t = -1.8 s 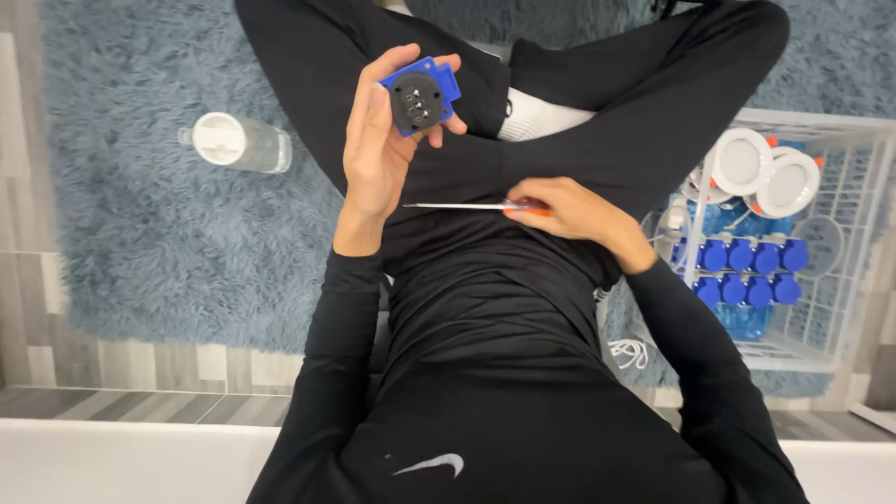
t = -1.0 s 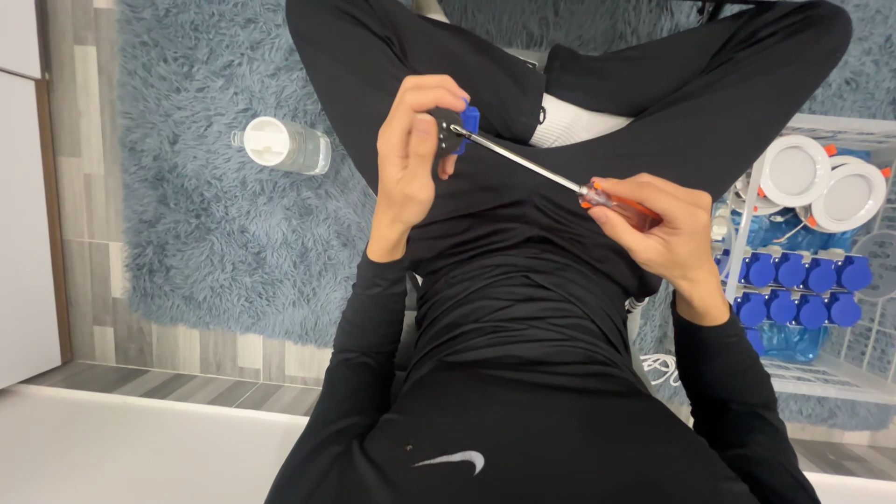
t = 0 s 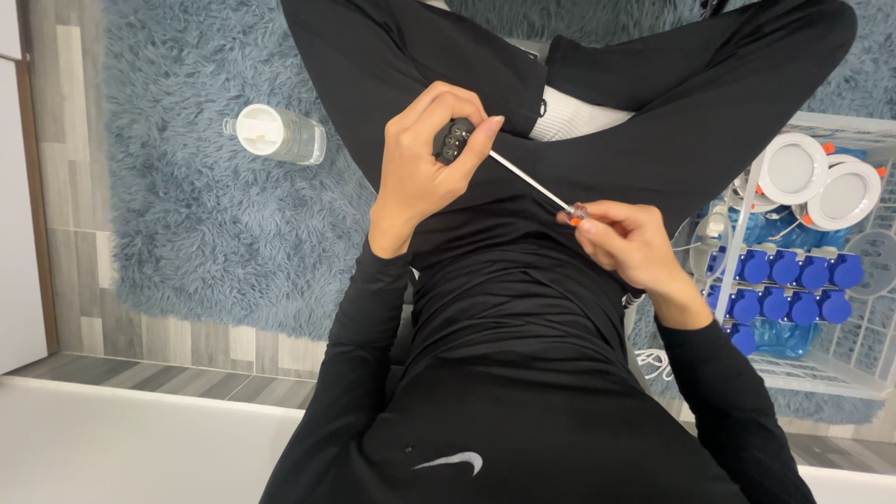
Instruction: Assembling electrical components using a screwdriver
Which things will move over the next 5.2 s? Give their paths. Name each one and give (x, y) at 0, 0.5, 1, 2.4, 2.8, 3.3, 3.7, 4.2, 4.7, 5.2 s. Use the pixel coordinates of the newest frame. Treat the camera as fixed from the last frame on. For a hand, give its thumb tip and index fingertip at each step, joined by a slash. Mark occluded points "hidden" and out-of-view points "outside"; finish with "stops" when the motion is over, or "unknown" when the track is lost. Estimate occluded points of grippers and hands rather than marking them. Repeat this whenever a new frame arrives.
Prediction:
blue and black socket with flip lid: (454, 140) (447, 141) (443, 146) (458, 133) (458, 131) (457, 123) (459, 120) (455, 129) stops
orange-handled screwdriver: (560, 204) (555, 202) (553, 203) (555, 211) (555, 208) (552, 210) (559, 202) (544, 215) stops
left hand: (496, 125)/(481, 132) (485, 120)/(475, 127) (482, 126)/(474, 130) (499, 111)/(485, 123) (498, 108)/(486, 119) (492, 99)/(482, 105) (498, 97)/(481, 110) (485, 96)/(475, 116) (475, 99)/(474, 122) (454, 106)/(460, 112)
right hand: (584, 223)/(566, 214) (570, 221)/(567, 200) (579, 225)/(568, 212) (578, 232)/(559, 222) (567, 232)/(563, 209) (570, 239)/(561, 220) (571, 223)/(576, 197) (554, 245)/(553, 220) (562, 249)/(557, 224) (571, 232)/(550, 233)

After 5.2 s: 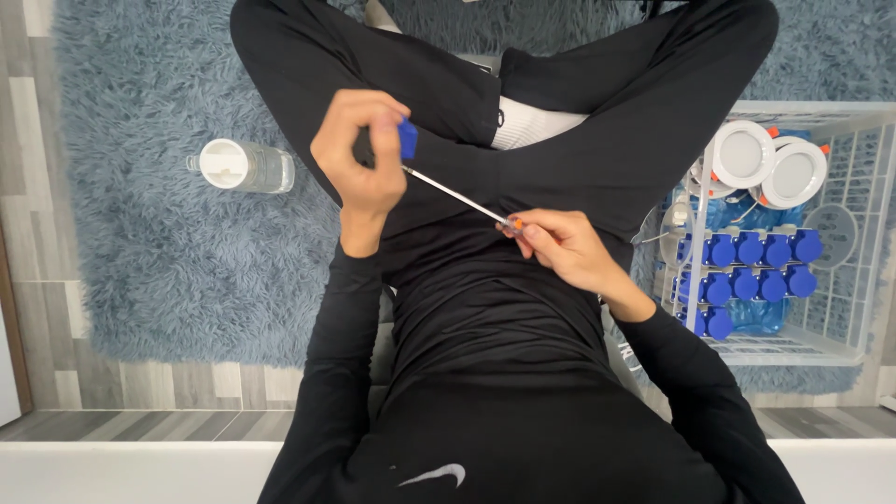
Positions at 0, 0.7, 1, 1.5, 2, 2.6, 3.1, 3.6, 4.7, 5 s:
blue and black socket with flip lid: (389, 140) (463, 137) (503, 161) (505, 173) (503, 170) (514, 147) stops
left hand: (390, 116)/(397, 121) (447, 105)/(472, 119) (477, 120)/(511, 149) (477, 129)/(508, 163) (484, 129)/(517, 164) (515, 150)/(516, 117) (535, 172)/(522, 116) (503, 153)/(507, 112) (523, 181)/(511, 122) (523, 181)/(512, 120)
right hand: (526, 228)/(507, 230) (516, 174)/(519, 142) (486, 194)/(516, 117) (530, 195)/(525, 139) (531, 157)/(527, 138) (494, 179)/(533, 116) (529, 150)/(526, 115) (516, 168)/(530, 131) (535, 161)/(534, 117) (535, 160)/(532, 117)

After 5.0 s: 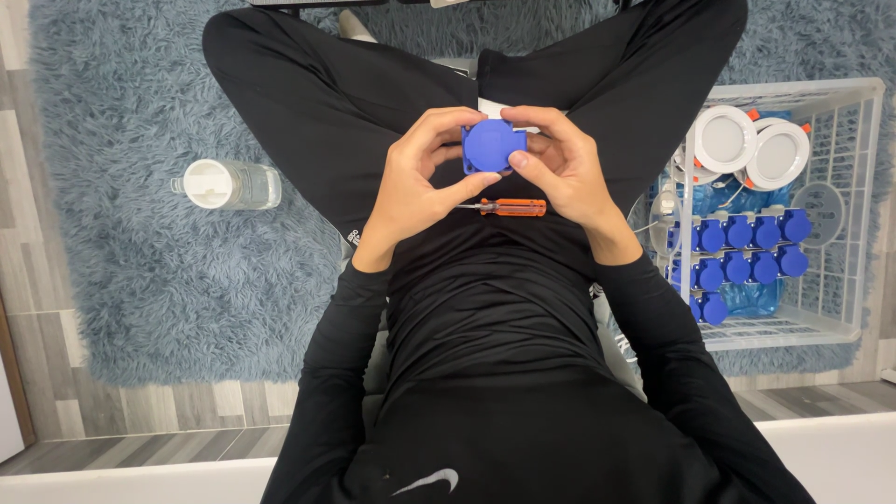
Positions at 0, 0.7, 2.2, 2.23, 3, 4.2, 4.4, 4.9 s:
white plastic socket housing: hidden hidden outside outside outside (482, 0) stops
left hand: (498, 175)/(483, 114) (497, 174)/(482, 113) outside outside outside (505, 8)/outside (506, 5)/outside (509, 9)/outside
right hand: (511, 153)/(505, 110) (509, 153)/(504, 111) (508, 111)/(500, 95) (508, 108)/(500, 93) outside outside outside outside

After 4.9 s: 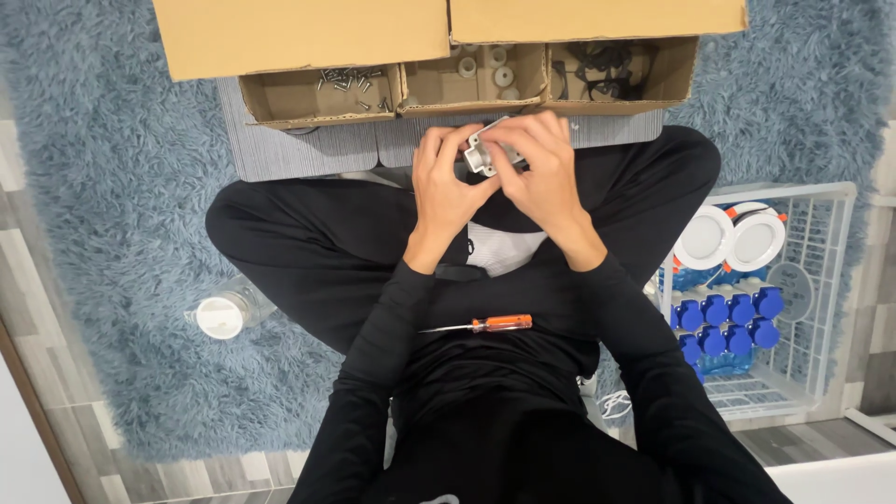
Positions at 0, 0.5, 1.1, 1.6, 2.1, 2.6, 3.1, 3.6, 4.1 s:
right hand: (487, 137)/(480, 136) (483, 137)/(476, 137) (485, 138)/(476, 139) (482, 142)/(478, 144) (485, 136)/(478, 136) (482, 140)/(475, 140) (484, 137)/(474, 136) (491, 132)/(480, 132) (541, 139)/(534, 130)

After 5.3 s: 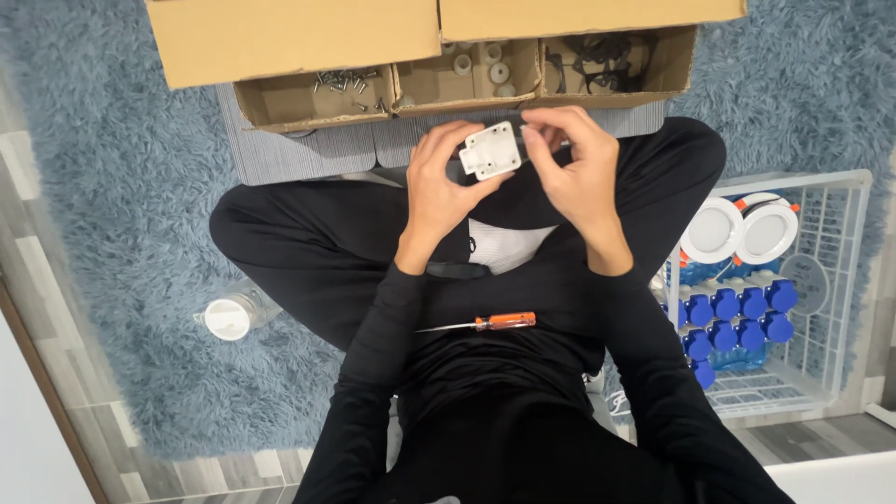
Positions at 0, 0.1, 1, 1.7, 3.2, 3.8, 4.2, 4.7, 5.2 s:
left hand: (510, 174)/(481, 126) (506, 179)/(483, 136) (505, 178)/(493, 128) (508, 184)/(491, 132) (504, 189)/(488, 138) stops
right hand: (528, 130)/(525, 119) (540, 130)/(535, 120) (501, 139)/(494, 139) (491, 138)/(480, 137) (491, 137)/(480, 138) (509, 139)/(500, 138) (543, 140)/(535, 139) (512, 170)/(507, 174) (515, 169)/(510, 175)

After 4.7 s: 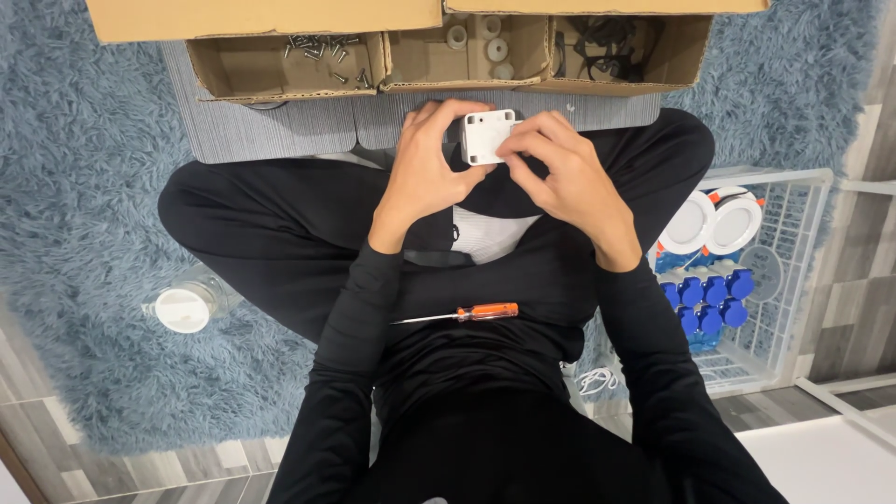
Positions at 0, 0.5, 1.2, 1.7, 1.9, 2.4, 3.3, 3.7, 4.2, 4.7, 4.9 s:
white plastic socket housing: (489, 137) (488, 136) (489, 131) (488, 130) (488, 129) (488, 131) (465, 151) (490, 163) (495, 174) (481, 175) (492, 168)
left hand: (494, 171)/(491, 111) (493, 174)/(488, 112) (492, 171)/(491, 107) (491, 167)/(487, 104) (488, 165)/(486, 105) (491, 167)/(484, 106) (452, 149)/(461, 113) (495, 199)/(498, 147) (479, 204)/(481, 134) (461, 170)/(475, 125) (484, 196)/(484, 136)
right hand: (507, 150)/(502, 155) (510, 149)/(505, 156) (508, 150)/(505, 152) (512, 147)/(507, 149) (513, 146)/(508, 147) (509, 103)/(502, 105) (516, 110)/(503, 105) (498, 174)/(495, 124) (498, 217)/(514, 131) (502, 201)/(499, 148) (495, 212)/(506, 133)

